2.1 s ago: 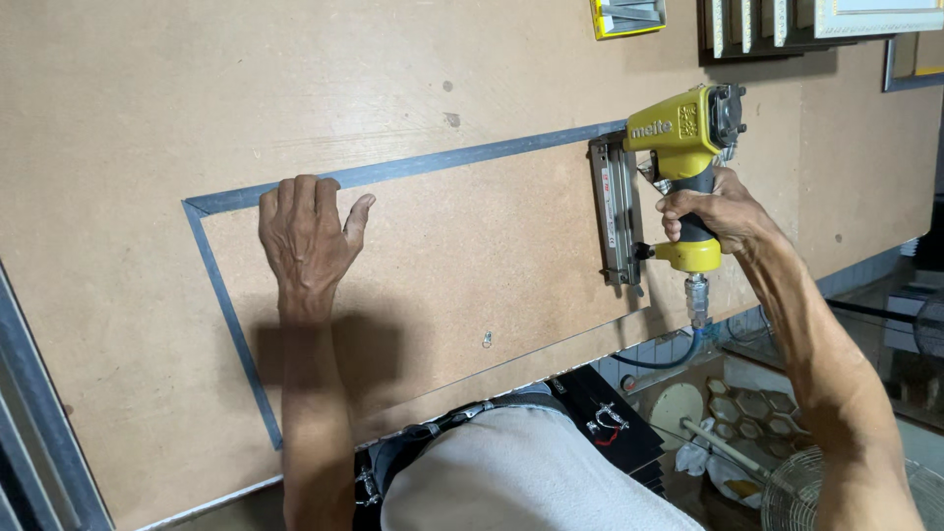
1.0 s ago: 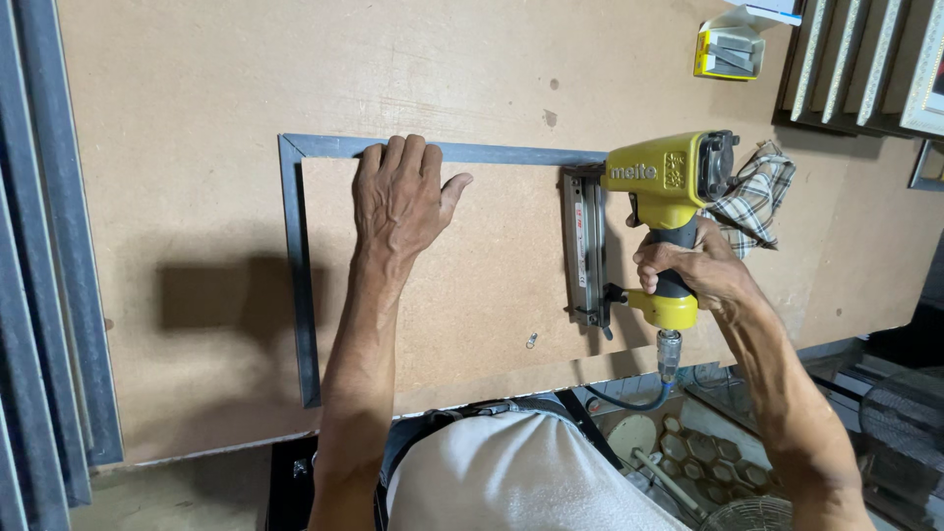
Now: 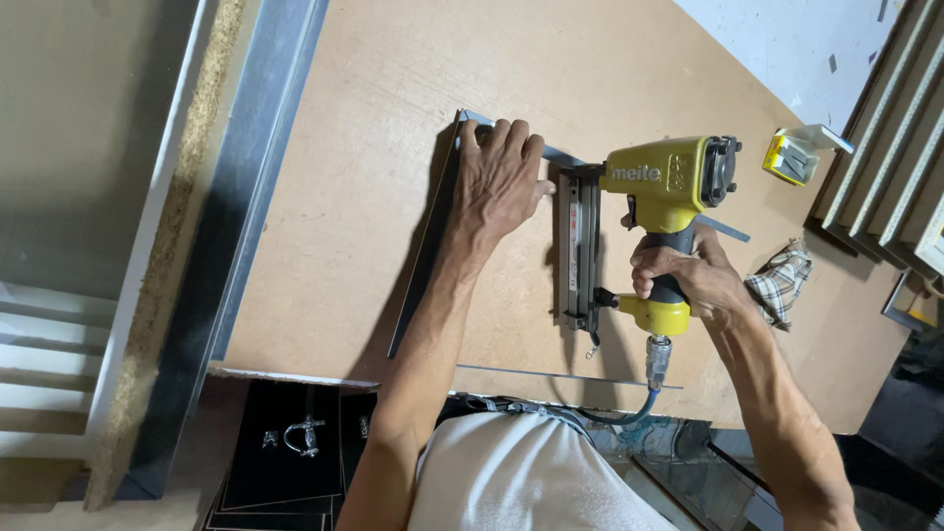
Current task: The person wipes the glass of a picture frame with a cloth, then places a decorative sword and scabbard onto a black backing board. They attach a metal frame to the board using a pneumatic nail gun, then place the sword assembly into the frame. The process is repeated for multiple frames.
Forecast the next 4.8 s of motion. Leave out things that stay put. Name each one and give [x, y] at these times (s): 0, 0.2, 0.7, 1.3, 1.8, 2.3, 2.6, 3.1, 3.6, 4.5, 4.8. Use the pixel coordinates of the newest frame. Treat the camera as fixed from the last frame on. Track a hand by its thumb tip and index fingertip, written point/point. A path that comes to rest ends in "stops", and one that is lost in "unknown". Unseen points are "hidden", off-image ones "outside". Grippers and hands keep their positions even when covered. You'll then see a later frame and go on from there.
yellow pneumatic nail gun: [655, 224] [655, 223] [640, 232] [589, 220] [586, 217] [573, 300] [557, 307] [554, 318] [654, 372] [588, 423] [587, 425]
white display frame with sword and brown backing: [553, 283] [554, 282] [562, 281] [558, 279] [561, 278] [559, 288] [565, 291] [574, 296] [626, 273] [580, 241] [579, 236]
left hand: [554, 191]/[529, 150] [554, 191]/[532, 151] [502, 216]/[468, 161] [469, 233]/[458, 216] [469, 231]/[460, 215] [447, 313]/[434, 296] [443, 315]/[434, 306] [441, 308]/[430, 294] [478, 329]/[439, 264] [460, 309]/[480, 290] [458, 303]/[479, 285]
right hand: [641, 261]/[639, 231] [641, 262]/[637, 232] [628, 280]/[612, 240] [594, 267]/[568, 234] [593, 264]/[567, 229] [574, 346]/[570, 334] [568, 352]/[558, 339] [563, 362]/[542, 322] [640, 407]/[636, 375] [580, 461]/[579, 424] [569, 467]/[566, 435]

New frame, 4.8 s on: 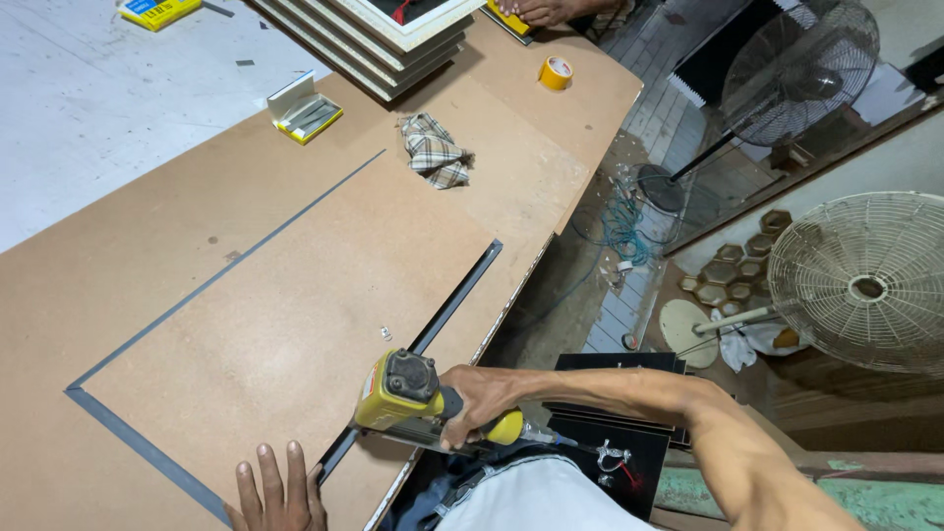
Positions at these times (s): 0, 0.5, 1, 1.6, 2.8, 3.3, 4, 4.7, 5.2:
yellow pneumatic nail gun: [425, 409] [413, 413] [393, 422] [372, 433] [468, 318] [517, 265] [528, 250] [510, 159] [513, 153]
white display frame with sword and brown backing: [295, 327] [299, 332] [303, 316] [302, 330] [332, 345] [322, 350] [321, 363] [310, 306] [356, 294]
left hand: [314, 471]/[296, 448] [317, 464]/[301, 443] [293, 479]/[289, 449] [309, 468]/[301, 436] [396, 374]/[390, 347] [433, 342]/[406, 317] [456, 306]/[446, 281] [326, 339]/[295, 330] unknown
right hand: [449, 448]/[433, 430] [448, 444]/[434, 430] [457, 427]/[432, 413] [447, 427]/[441, 418] [520, 341]/[514, 338] [561, 287]/[550, 282] [573, 273]/[555, 267] [496, 186]/[496, 166] [443, 229]/[441, 241]

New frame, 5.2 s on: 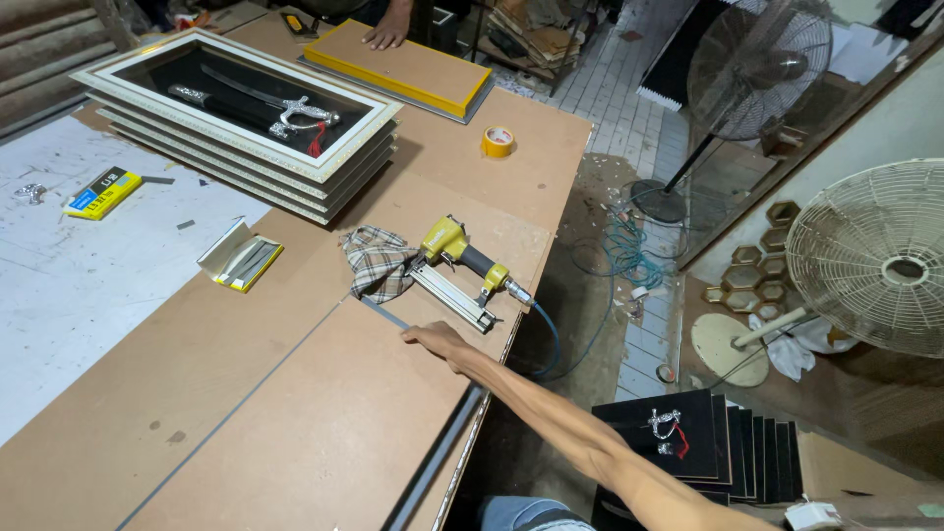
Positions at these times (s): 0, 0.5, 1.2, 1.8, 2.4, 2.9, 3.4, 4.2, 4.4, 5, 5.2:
white display frame with sword and brown backing: [317, 435] [387, 446] [329, 344] [298, 49] [273, 72] [254, 193] stops
right hand: [403, 334]/[409, 342] [516, 273]/[506, 281] [551, 356]/[562, 359] [350, 112]/[351, 112] [339, 129]/[346, 142] [282, 271]/[284, 274] outside outside [8, 249]/[23, 293] [379, 354]/[357, 333] [371, 353]/[370, 345]

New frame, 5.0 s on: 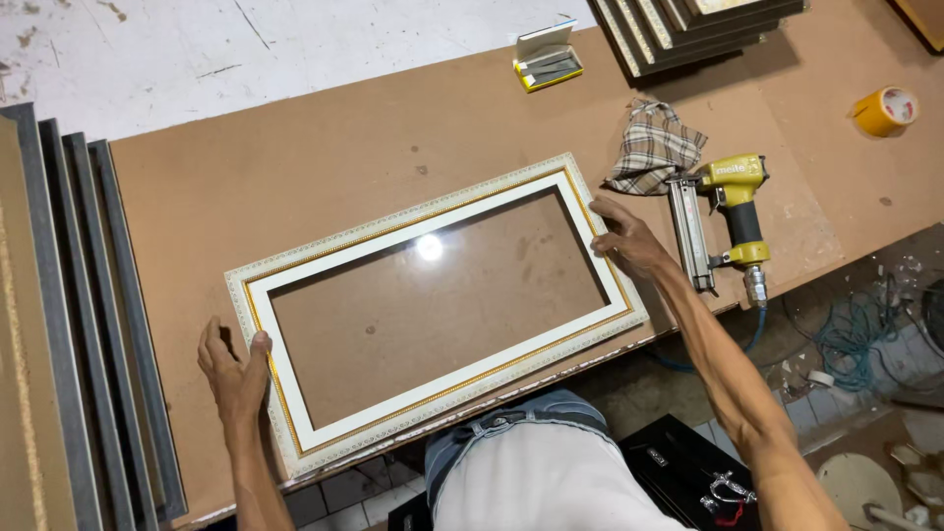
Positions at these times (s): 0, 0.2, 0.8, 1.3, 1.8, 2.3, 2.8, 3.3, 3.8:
empty white picture frame with glass: [438, 307] [438, 306] [399, 213] [405, 187] [435, 270] [432, 294] [432, 290] [447, 277] [451, 278]
plaid cloth: [653, 150] [653, 150] [653, 150] [653, 150] [653, 150] [653, 150] [645, 151] [526, 267] [393, 314]
left hand: [254, 337]/[223, 320] [263, 336]/[256, 342] [139, 311]/[113, 281] [128, 220]/[69, 236] [188, 362]/[118, 368] [239, 451]/[235, 426] [252, 338]/[245, 321] [268, 317]/[250, 299] [275, 318]/[259, 304]
right hand: [598, 238]/[592, 205] [588, 231]/[590, 223] [630, 153]/[641, 110] [625, 72]/[664, 54] [672, 185]/[718, 149] [648, 280]/[663, 261] [625, 159]/[625, 131] [538, 280]/[517, 256] [407, 354]/[371, 311]

